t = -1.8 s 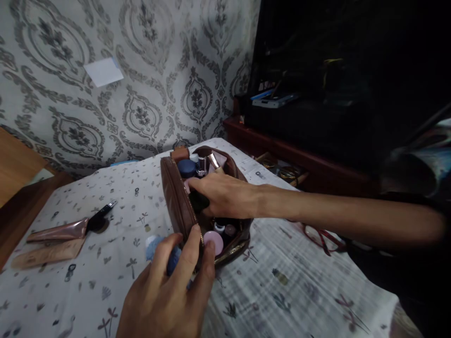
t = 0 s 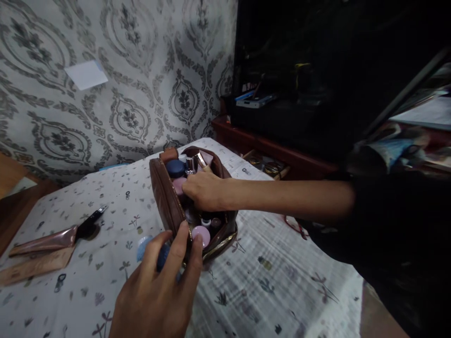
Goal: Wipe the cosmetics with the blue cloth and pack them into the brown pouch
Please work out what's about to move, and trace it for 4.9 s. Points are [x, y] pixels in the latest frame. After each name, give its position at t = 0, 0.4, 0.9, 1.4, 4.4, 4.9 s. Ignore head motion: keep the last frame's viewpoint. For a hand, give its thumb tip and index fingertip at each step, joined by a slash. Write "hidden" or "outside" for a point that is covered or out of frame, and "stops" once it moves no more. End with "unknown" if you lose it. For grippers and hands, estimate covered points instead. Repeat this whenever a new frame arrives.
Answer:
blue cloth: [153, 251] [153, 252] [152, 253] [152, 252] [147, 254] [139, 261]
left hand: [170, 267]/[200, 235] [167, 268]/[202, 234] [166, 267]/[202, 235] [163, 271]/[199, 235] [158, 258]/[158, 235] unknown
right hand: [196, 198]/[188, 197] [183, 196]/[175, 197] [183, 187]/[180, 192] [181, 189]/[178, 187] unknown

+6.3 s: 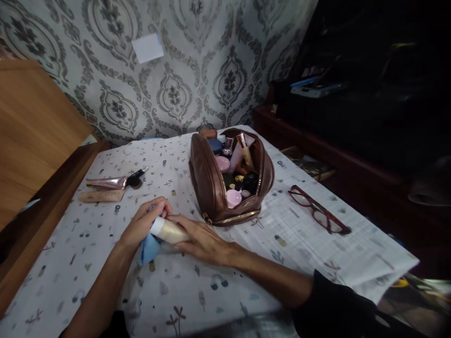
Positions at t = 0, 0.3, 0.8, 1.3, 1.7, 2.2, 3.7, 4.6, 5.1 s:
blue cloth: [149, 248] [162, 236] [155, 234] [158, 230] [164, 207] [183, 213] [160, 230] [160, 233] [157, 236]
cream tube with white cap: [169, 231] [176, 233] [168, 227] [170, 226] [176, 214] hidden [181, 230] [179, 227] [181, 230]
left hand: [168, 200]/[168, 215] [159, 199]/[168, 202] [152, 195]/[156, 210] [146, 197]/[155, 197] [165, 207]/[157, 186] [178, 221]/[187, 214] [167, 212]/[167, 214] [166, 214]/[167, 211] [164, 218]/[167, 208]
right hand: [174, 248]/[165, 220] [172, 241]/[173, 225] [167, 254]/[168, 218] [179, 229]/[171, 226] [179, 226]/[174, 218] unknown

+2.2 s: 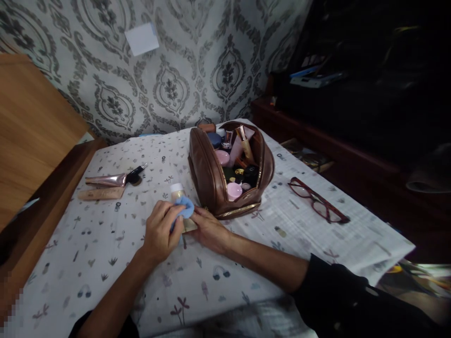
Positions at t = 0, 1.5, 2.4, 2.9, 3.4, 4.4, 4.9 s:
blue cloth: [184, 207] [162, 225] [161, 228] [158, 231] [158, 231] [149, 231] [148, 234]
cream tube with white cap: hidden [182, 225] [180, 221] [181, 225] [177, 219] [174, 222] [169, 216]
left hand: [179, 216]/[188, 208] [168, 207]/[168, 210] [167, 209]/[168, 207] [165, 213]/[167, 203] [165, 209]/[165, 203] [154, 206]/[158, 200] [153, 206]/[157, 198]

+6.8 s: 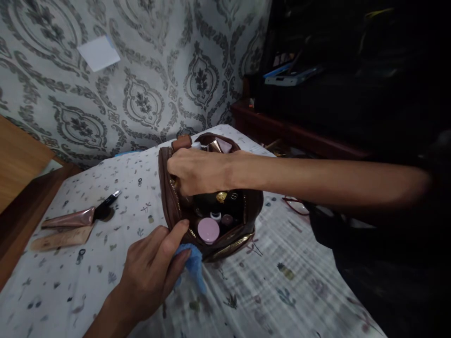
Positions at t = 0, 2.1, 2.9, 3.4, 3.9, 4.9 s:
blue cloth: [192, 263] [197, 264] [195, 254] [115, 224] [110, 217] [151, 271]
left hand: [181, 246]/[188, 223] [182, 248]/[189, 225] [181, 254]/[195, 230] [104, 214]/[108, 214] [111, 215]/[103, 210] [148, 258]/[152, 262]
right hand: [182, 188]/[180, 188] [207, 255]/[219, 249] unknown

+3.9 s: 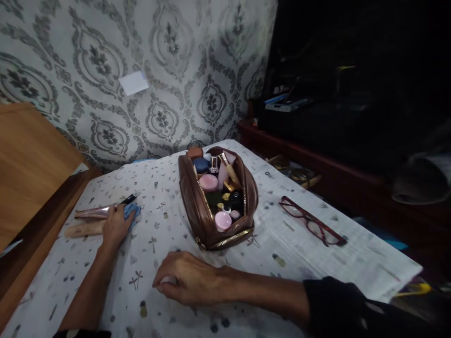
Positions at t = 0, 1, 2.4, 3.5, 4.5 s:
blue cloth: [132, 212] [170, 252] [166, 256] [156, 255] [189, 252]
small amber jar with black lid: hidden hidden hidden [169, 254] [201, 238]
left hand: [133, 210]/[126, 206] [169, 241]/[170, 247] [177, 263]/[173, 241] [156, 237]/[151, 259] [191, 262]/[192, 224]
right hand: [159, 290]/[153, 290] [175, 267]/[165, 232] [173, 244]/[168, 248] [163, 267]/[166, 241] [191, 258]/[194, 230]

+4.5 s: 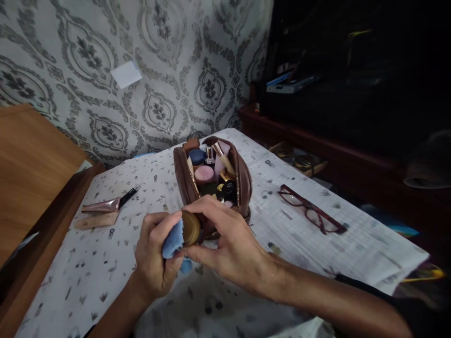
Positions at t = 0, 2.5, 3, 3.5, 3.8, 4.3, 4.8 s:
blue cloth: [174, 241] [166, 246] [159, 249] [157, 250] [155, 250] [150, 255] [159, 279]
small amber jar with black lid: [189, 228] [168, 240] [164, 244] [167, 243] [166, 244] [162, 252] [183, 261]
left hand: [177, 251]/[177, 215] [177, 251]/[171, 225] [169, 257]/[170, 228] [169, 256]/[170, 229] [169, 255]/[171, 231] [167, 263]/[169, 237] [170, 281]/[176, 242]
right hand: [177, 247]/[180, 221] [154, 242]/[160, 236] [156, 238]/[159, 240] [165, 231]/[163, 241] [166, 231]/[163, 246] [158, 243]/[160, 249] [178, 279]/[178, 250]

